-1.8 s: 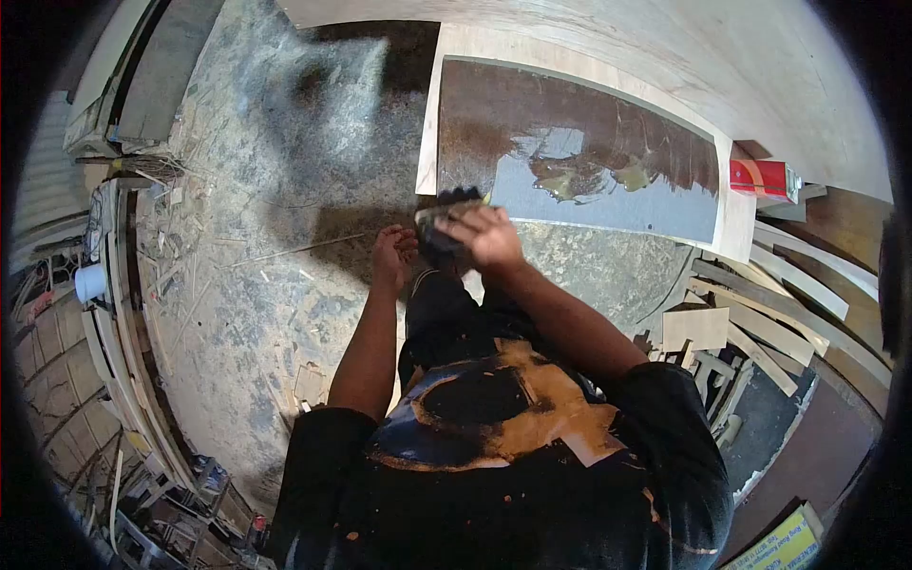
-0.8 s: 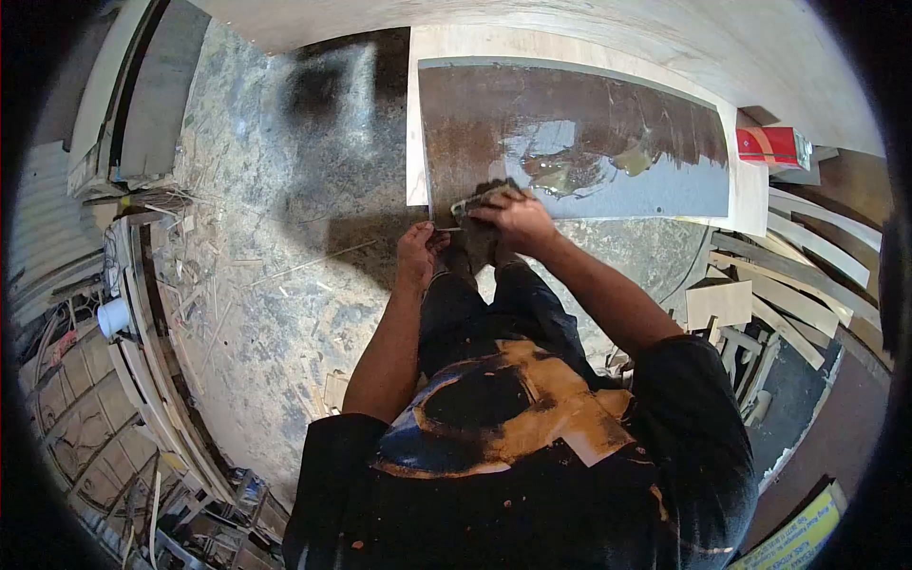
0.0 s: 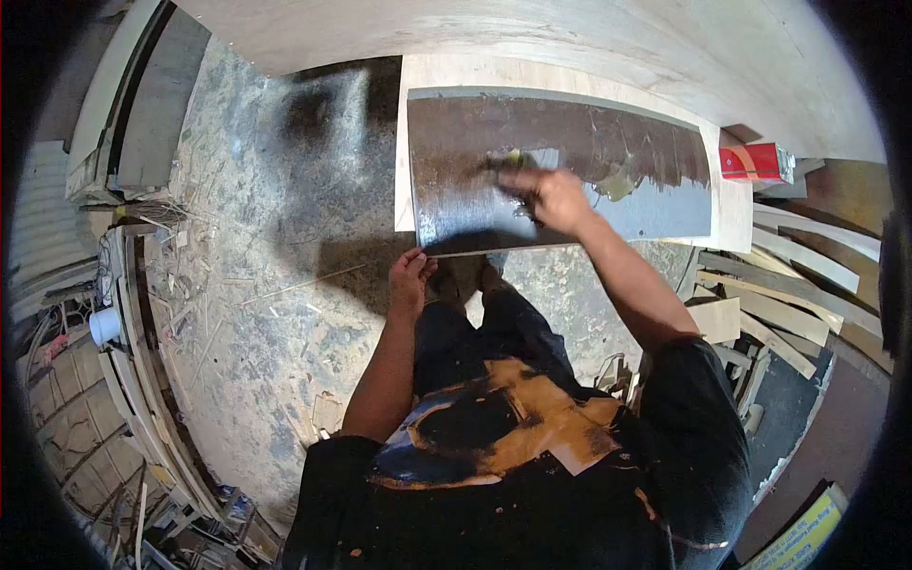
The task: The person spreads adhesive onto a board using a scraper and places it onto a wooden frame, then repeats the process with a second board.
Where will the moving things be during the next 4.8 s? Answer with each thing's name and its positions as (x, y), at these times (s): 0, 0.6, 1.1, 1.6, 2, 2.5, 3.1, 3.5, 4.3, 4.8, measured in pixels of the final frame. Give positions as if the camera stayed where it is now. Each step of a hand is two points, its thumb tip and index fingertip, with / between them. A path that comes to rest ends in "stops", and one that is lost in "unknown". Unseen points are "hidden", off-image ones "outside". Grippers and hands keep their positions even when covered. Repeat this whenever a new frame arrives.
small flat glue scraper: (513, 180) (501, 186) (505, 280) (551, 217) (542, 175) (565, 250) (604, 142) (573, 232) (566, 145) (574, 256)
right hand: (532, 193)/(504, 176) (519, 196)/(501, 186) (521, 286)/(503, 275) (574, 226)/(540, 212) (555, 190)/(537, 179) (584, 253)/(567, 241) (621, 160)/(604, 143) (596, 232)/(573, 225) (581, 152)/(572, 143) (603, 258)/(584, 251)

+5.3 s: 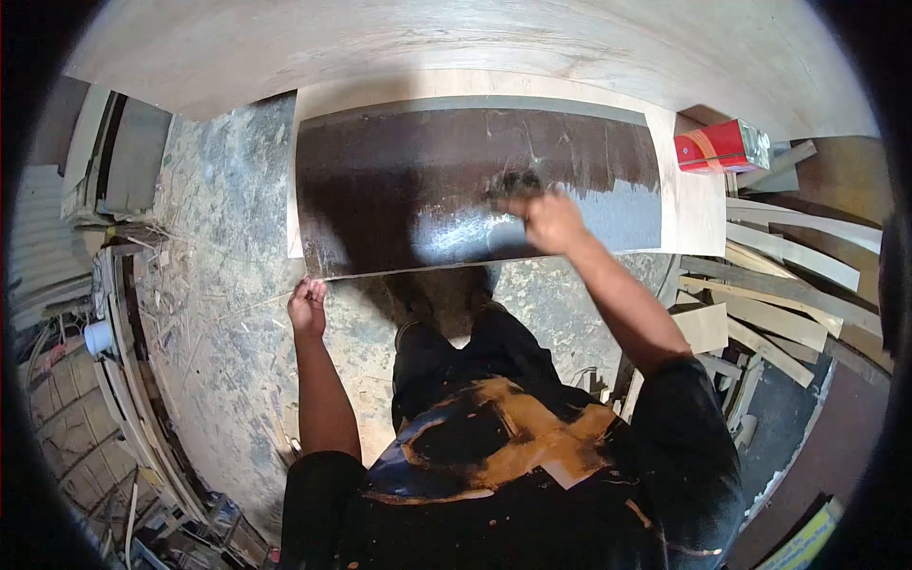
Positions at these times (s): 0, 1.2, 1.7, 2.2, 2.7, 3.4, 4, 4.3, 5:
brown glue-coated laminate sheet: (477, 182) (485, 184) (487, 181) (491, 183) (498, 185) stops
small flat glue scraper: (510, 204) (550, 175) (571, 128) (547, 231) (593, 182) (580, 145) (590, 287) (632, 168) (614, 177)
left hand: (304, 283)/(307, 278) (301, 285)/(310, 274) (315, 282)/(318, 276) (316, 284)/(323, 277) (371, 282)/(379, 273) (400, 276)/(397, 270) (403, 268)/(403, 262) (409, 271)/(408, 265) (403, 274)/(403, 268)
right hand: (523, 220)/(505, 209) (563, 199)/(551, 172) (587, 137)/(568, 120) (560, 241)/(540, 233) (605, 205)/(594, 180) (594, 154)/(576, 141) (604, 285)/(591, 276) (640, 188)/(630, 168) (630, 187)/(616, 171)

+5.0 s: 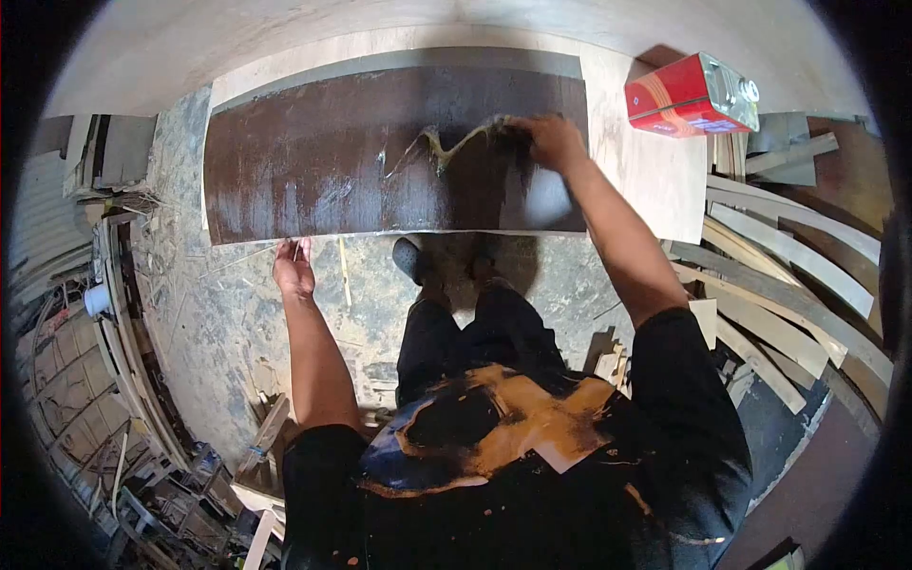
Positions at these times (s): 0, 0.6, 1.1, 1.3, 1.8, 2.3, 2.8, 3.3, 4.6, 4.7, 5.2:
brown glue-coated laminate sheet: (395, 147) (397, 144) (400, 145) (401, 147) (400, 143) (404, 142) (401, 145) (399, 144) (362, 153) (352, 153) (340, 123)
small flat glue scraper: (513, 131) (525, 235) (570, 228) (589, 142) (568, 173) (549, 259) (577, 238) (593, 161) (572, 139) (557, 142) (558, 91)
left hand: (283, 242)/(287, 237) (284, 238)/(286, 235) (283, 237)/(283, 236) (283, 238)/(282, 236) (282, 237)/(283, 235) (284, 233)/(287, 231) (282, 235)/(284, 234) (281, 237)/(284, 235) (285, 236)/(287, 235) (278, 236)/(281, 233) (262, 203)/(265, 190)
right hand: (536, 142)/(518, 123) (546, 244)/(530, 232) (582, 228)/(562, 218) (606, 159)/(584, 151) (587, 186)/(566, 169) (574, 267)/(550, 260) (588, 252)/(568, 250) (617, 159)/(597, 159) (573, 155)/(584, 146) (558, 154)/(570, 142) (571, 112)/(575, 97)

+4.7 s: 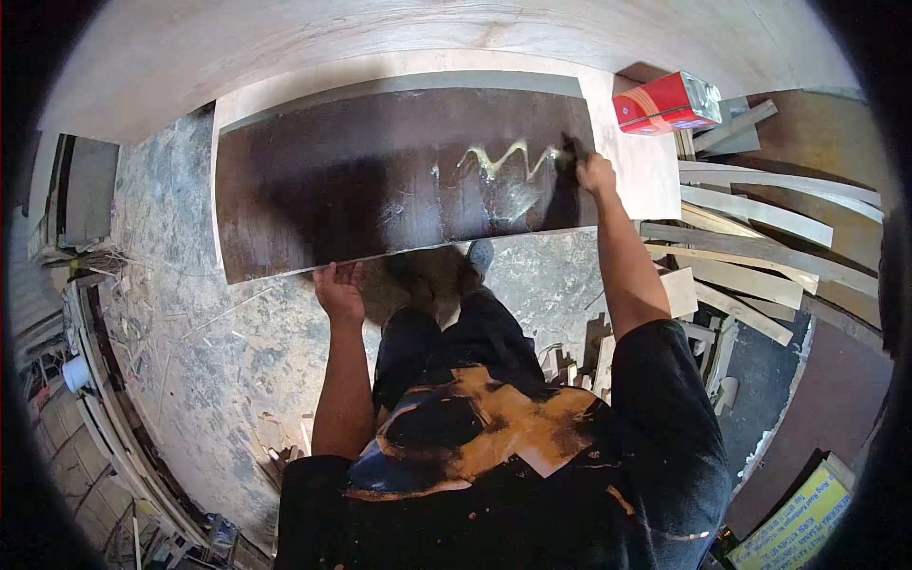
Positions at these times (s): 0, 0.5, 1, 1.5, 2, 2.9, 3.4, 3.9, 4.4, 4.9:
brown glue-coated laminate sheet: (405, 170) (407, 138) (414, 128) (434, 124) (417, 128) (424, 128) (413, 127) (405, 130) (409, 129) (381, 133)
small flat glue scraper: (577, 151) (592, 110) (543, 101) (577, 187) (564, 131) (535, 193) (516, 141) (481, 158) (484, 228) (419, 107)
left hand: (329, 262)/(330, 259) (321, 223)/(318, 210) (326, 214)/(316, 213) (323, 215)/(311, 211) (327, 212)/(320, 211) (324, 215)/(318, 205) (325, 213)/(319, 207) stops
right hand: (581, 161)/(585, 150) (606, 127)/(604, 115) (565, 115)/(544, 103) (591, 202)/(580, 183) (581, 140)/(562, 127) (553, 213)/(537, 190) (544, 155)/(523, 141) (500, 170)/(488, 158) (504, 241)/(485, 221) (444, 113)/(431, 98)

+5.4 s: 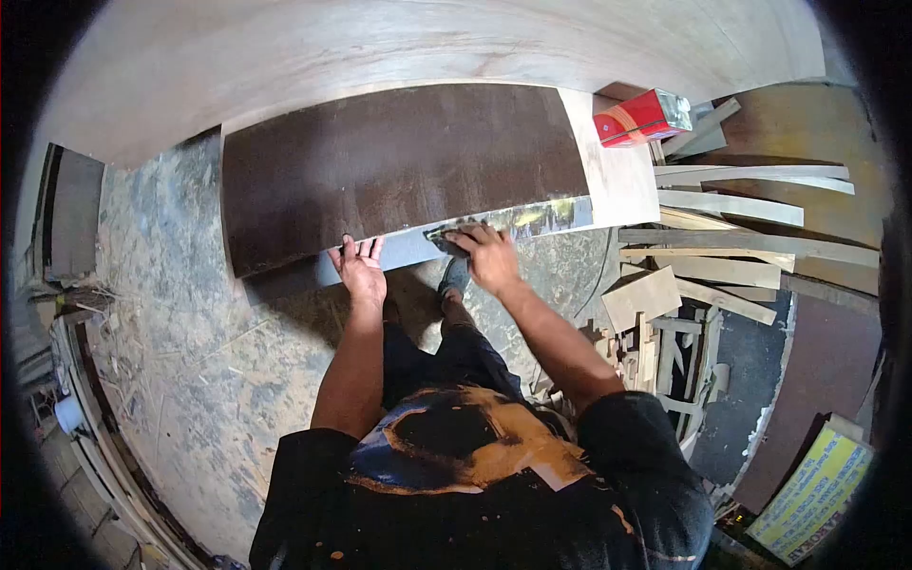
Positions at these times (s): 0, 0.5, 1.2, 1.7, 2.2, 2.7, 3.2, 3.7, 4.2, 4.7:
brown glue-coated laminate sheet: (402, 157) (426, 150) (562, 201) (676, 306) (750, 378) (398, 191) (282, 263) (293, 261) (269, 266) (199, 412)
small flat glue scraper: (450, 238) (513, 309) (595, 381) (602, 348) (666, 383) (604, 307) (504, 207) (465, 225) (491, 200) (504, 196)
left hand: (348, 237)/(333, 233) (372, 219)/(360, 207) (438, 270)/(449, 242) (504, 425)/(546, 401) (614, 497)/(655, 469) (232, 392)/(237, 355) (257, 380)/(256, 363) (279, 385)/(263, 392) (271, 406)/(248, 403) (260, 533)/(248, 533)
right hand: (472, 257)/(452, 233) (518, 330)/(517, 305) (591, 395)/(592, 383) (608, 357)/(608, 347) (666, 388)/(662, 378) (608, 315)/(604, 304) (532, 220)/(514, 204) (483, 232)/(465, 222) (509, 210)/(488, 205) (520, 199)/(506, 179)

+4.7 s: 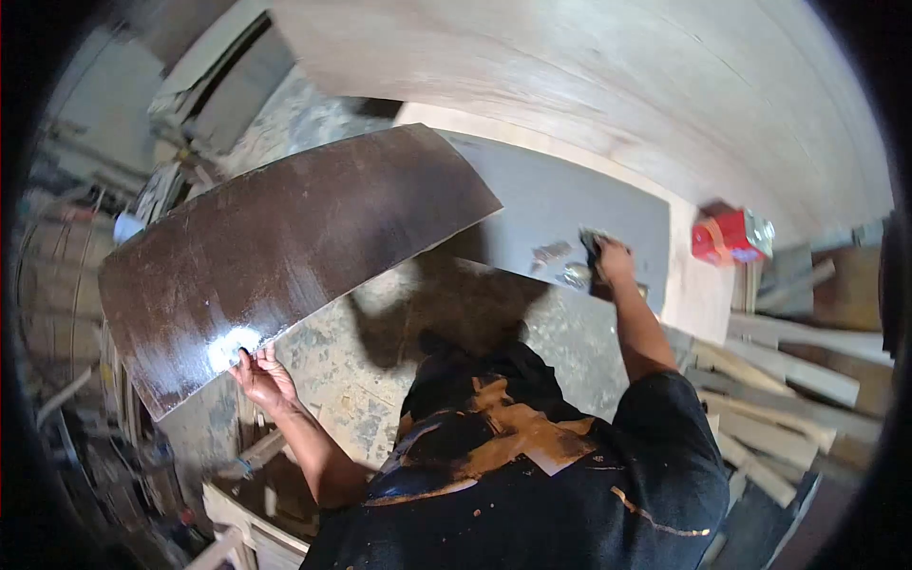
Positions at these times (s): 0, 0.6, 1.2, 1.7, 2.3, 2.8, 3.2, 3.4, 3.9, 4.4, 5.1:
brown glue-coated laminate sheet: (285, 242) outside hidden hidden hidden hidden hidden hidden hidden hidden hidden
small flat glue scraper: (591, 249) (478, 135) (345, 356) (295, 438) (224, 456) (249, 490) (260, 530) (261, 529) (262, 514) hidden hidden
left hand: (242, 355)/(231, 351) outside unknown
right hand: (603, 257)/(598, 237) (498, 136)/(488, 125) (358, 349)/(344, 344) (303, 430)/(293, 427) (223, 447)/(219, 450) (250, 502)/(247, 505) (256, 525)/(254, 526) (258, 525)/(256, 525) (282, 558)/(278, 558) outside (270, 560)/(260, 557)

